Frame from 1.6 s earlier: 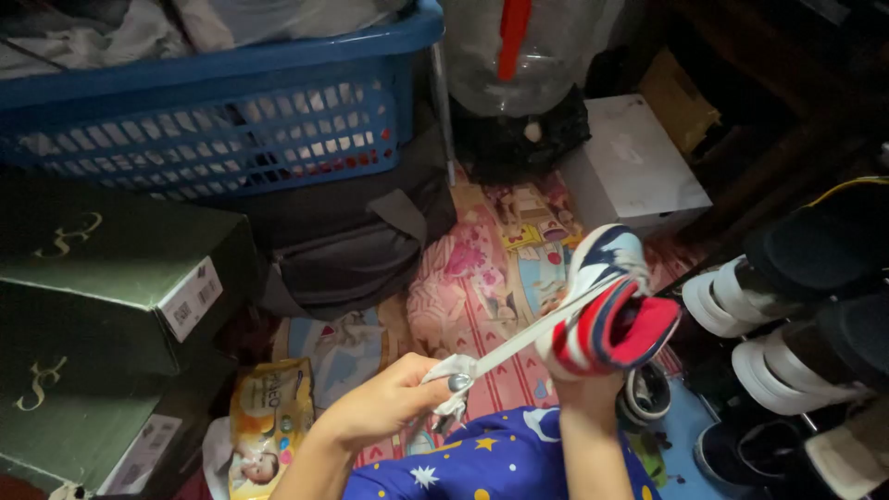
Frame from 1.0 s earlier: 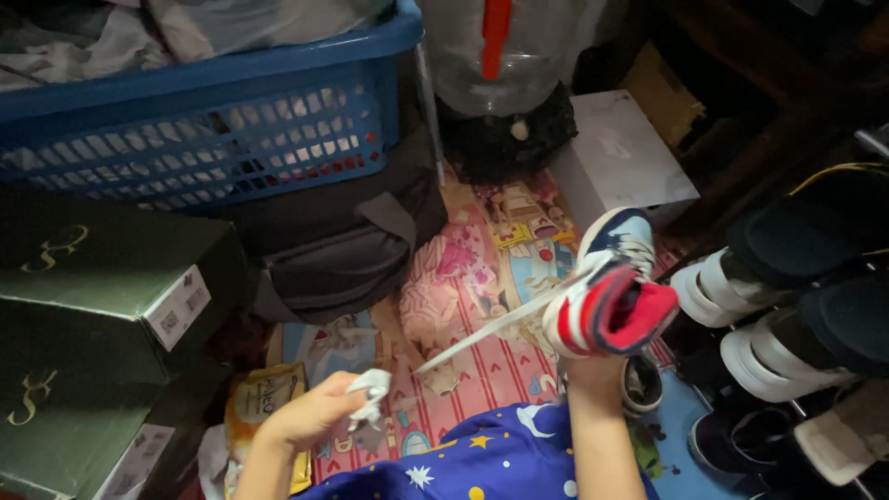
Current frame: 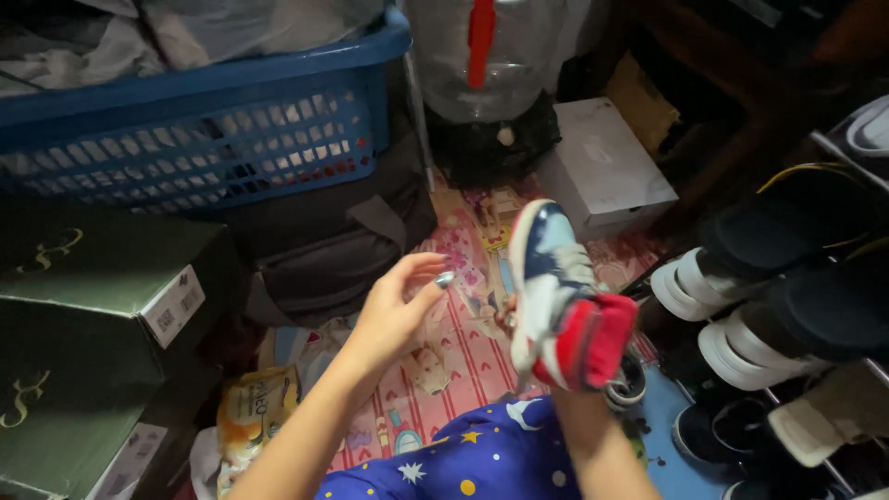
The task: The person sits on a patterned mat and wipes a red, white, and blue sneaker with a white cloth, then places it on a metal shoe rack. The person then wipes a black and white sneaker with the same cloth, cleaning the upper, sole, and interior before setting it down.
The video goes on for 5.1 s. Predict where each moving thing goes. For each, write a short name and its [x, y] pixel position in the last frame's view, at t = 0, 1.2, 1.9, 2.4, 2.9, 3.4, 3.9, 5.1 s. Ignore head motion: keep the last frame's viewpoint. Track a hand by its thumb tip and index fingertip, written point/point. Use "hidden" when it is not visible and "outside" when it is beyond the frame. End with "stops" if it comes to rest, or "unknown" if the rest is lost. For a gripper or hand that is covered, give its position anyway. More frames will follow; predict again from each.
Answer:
red, white and blue sneaker: [563, 299] [625, 236] [675, 265] [679, 297] [679, 275] [667, 283] [645, 289] [620, 285]
left hand: [442, 285]/[440, 262] [569, 265]/[585, 269] [523, 239]/[526, 250] [720, 174]/[736, 209] [716, 352]/[729, 340] [670, 339]/[680, 319] [632, 309]/[639, 305] [608, 263]/[627, 242]
right hand: [564, 294]/[534, 284] [608, 270]/[670, 195] [731, 253]/[658, 252] [742, 268]/[636, 281] [741, 271]/[661, 267] [717, 276]/[650, 273] [688, 279]/[619, 272] [622, 319]/[635, 259]

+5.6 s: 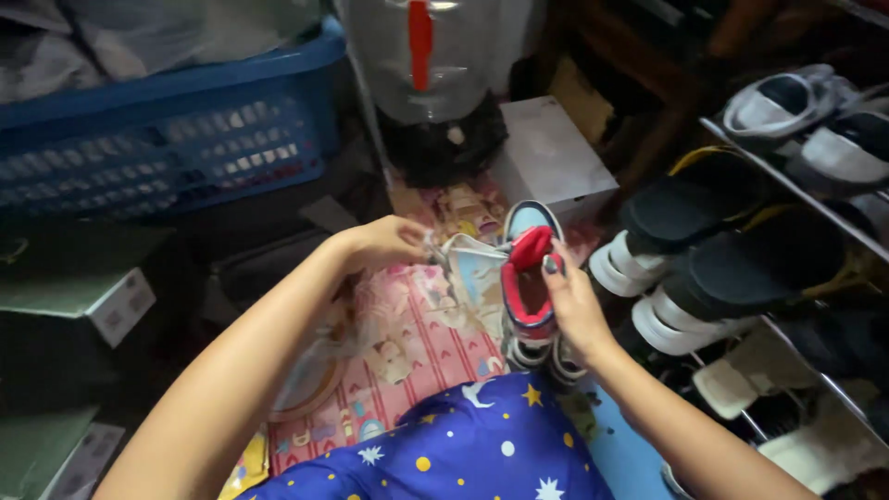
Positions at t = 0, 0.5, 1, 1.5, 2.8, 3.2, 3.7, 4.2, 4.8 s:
red, white and blue sneaker: [532, 271] [514, 263] [505, 251] [507, 226] [522, 241] [512, 228] [531, 207] [547, 225] [556, 226]
white cloth: hidden [317, 333] [385, 212] hidden [439, 241] [486, 281] [542, 328] [397, 269] [481, 275]
left hand: [426, 258]/[435, 244] [355, 347]/[351, 329] [399, 260]/[394, 243] [508, 313]/[507, 284] [434, 262]/[425, 236] [525, 346]/[522, 290] [540, 342]/[527, 320] [386, 257]/[383, 246] [463, 311]/[490, 284]
right hand: [549, 266]/[541, 242] [521, 270]/[543, 233] [510, 267]/[535, 227] [502, 267]/[537, 213] [548, 262]/[576, 210] [518, 275]/[563, 207] [535, 260]/[590, 188] [594, 264]/[619, 197] [609, 224]/[562, 205]

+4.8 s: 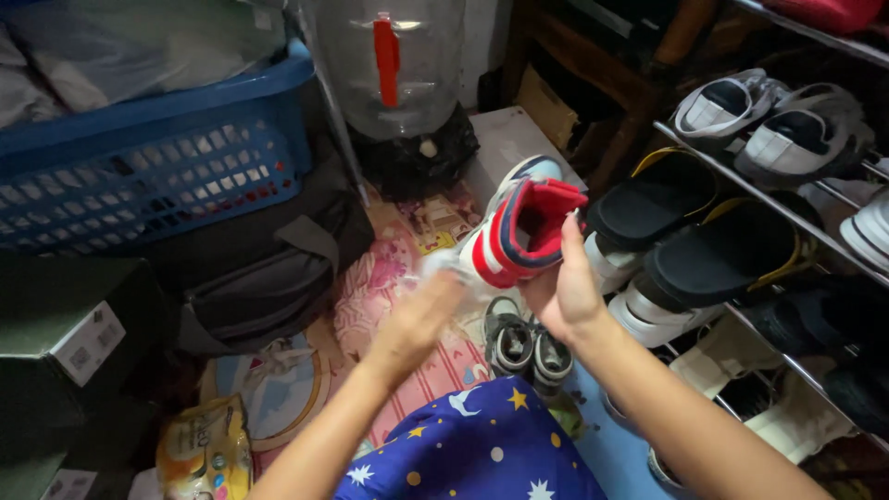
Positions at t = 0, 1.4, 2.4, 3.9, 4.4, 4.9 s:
red, white and blue sneaker: [522, 225] [523, 197] [474, 224] [475, 294] [485, 284] [501, 266]
white cloth: [447, 272] [367, 304] hidden [468, 241] [343, 238] [505, 219]
left hand: [440, 313]/[464, 285] [362, 315]/[364, 305] [475, 308]/[485, 298] [450, 272]/[469, 248] [323, 237]/[331, 222] [450, 264]/[465, 220]
right hand: [571, 219]/[526, 204] [541, 241]/[580, 189] [481, 281]/[527, 210] [514, 295]/[479, 271] [532, 289]/[492, 245] [551, 268]/[527, 262]

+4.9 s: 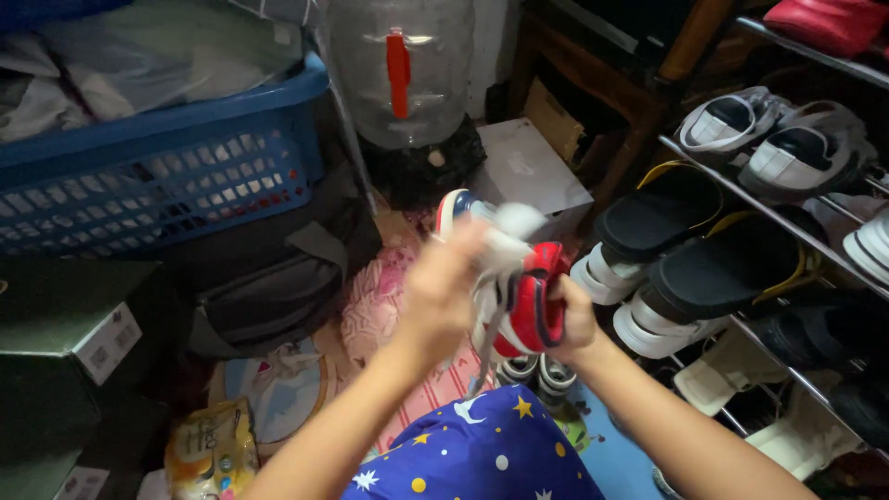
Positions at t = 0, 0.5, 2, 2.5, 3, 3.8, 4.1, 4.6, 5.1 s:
red, white and blue sneaker: [503, 278] [554, 261] [520, 271] [503, 267] [511, 277] [504, 281] [497, 288] [513, 282] [492, 286]
white cloth: [508, 233] hidden hidden hidden hidden hidden [464, 351] [471, 333] [477, 400]
left hand: [454, 276]/[469, 234] [390, 358]/[388, 357] [509, 307]/[503, 308] [510, 329]/[496, 313] [497, 353]/[479, 337] [486, 326]/[487, 303] [458, 323]/[468, 291] [473, 324]/[476, 302] [511, 378]/[491, 348]
right hand: [552, 281]/[529, 274] [589, 273]/[568, 263] [529, 286]/[547, 251] [511, 290]/[528, 256] [525, 283]/[536, 251] [508, 295]/[535, 262] [505, 295]/[535, 260] [522, 283]/[549, 259] [495, 307]/[533, 267]

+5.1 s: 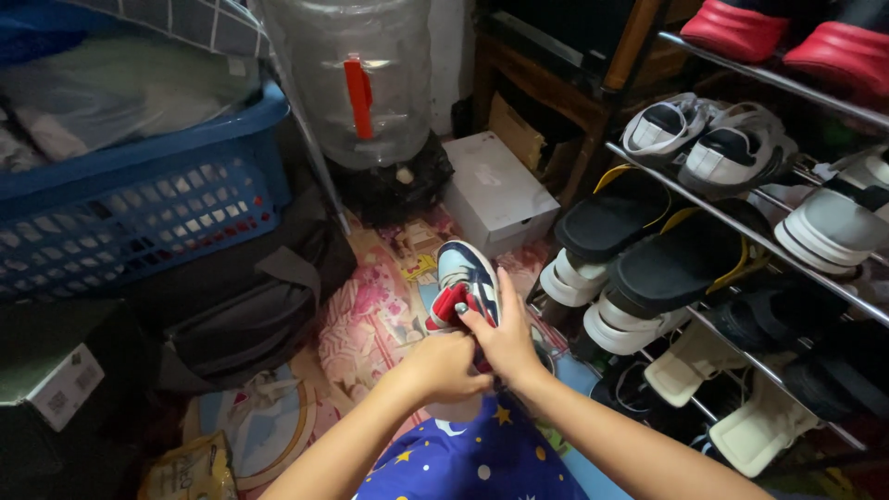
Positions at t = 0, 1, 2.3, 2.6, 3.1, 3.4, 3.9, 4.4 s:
red, white and blue sneaker: [465, 292] [470, 304] [556, 245] outside outside outside outside outside
white cloth: [456, 406] hidden hidden hidden [519, 257] [588, 238] [732, 197] outside
left hand: [487, 381]/[467, 353] [473, 353]/[481, 310] [490, 362]/[493, 320] [416, 361]/[423, 334] [574, 280]/[586, 275] [776, 225]/[750, 187] outside outside
right hand: [468, 312]/[505, 271] [488, 296]/[507, 279] [608, 234]/[586, 234] outside outside outside outside outside

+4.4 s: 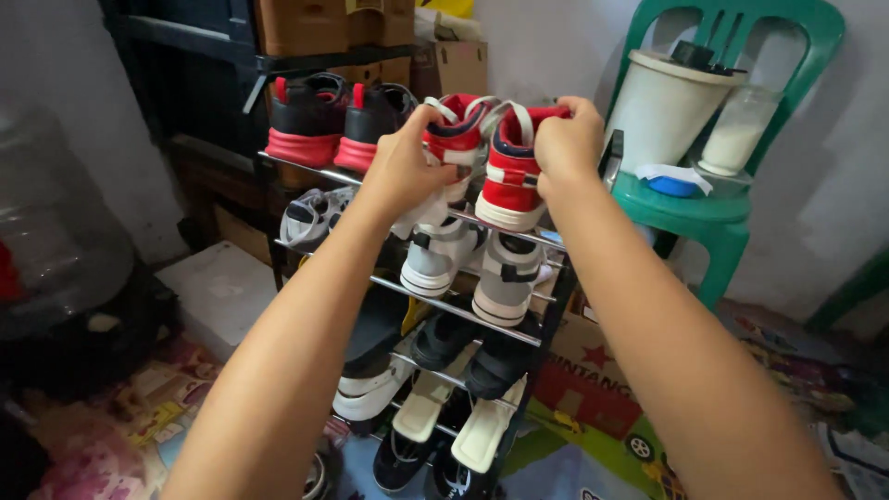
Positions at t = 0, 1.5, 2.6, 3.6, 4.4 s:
red, white and blue sneaker: [517, 164] [465, 223] hidden hidden hidden
white cloth: [424, 212] [52, 341] outside outside outside
black and white sneaker: [232, 495] [232, 495] outside outside outside
black and white sneaker: [292, 485] [292, 485] [264, 482] outside outside
red, white and blue sneaker: [456, 139] [386, 202] hidden hidden hidden
left hand: [459, 171]/[441, 123] [48, 352]/[53, 321] outside outside outside
right hand: [555, 130]/[559, 99] [113, 353]/[134, 361] outside/[273, 495] outside outside

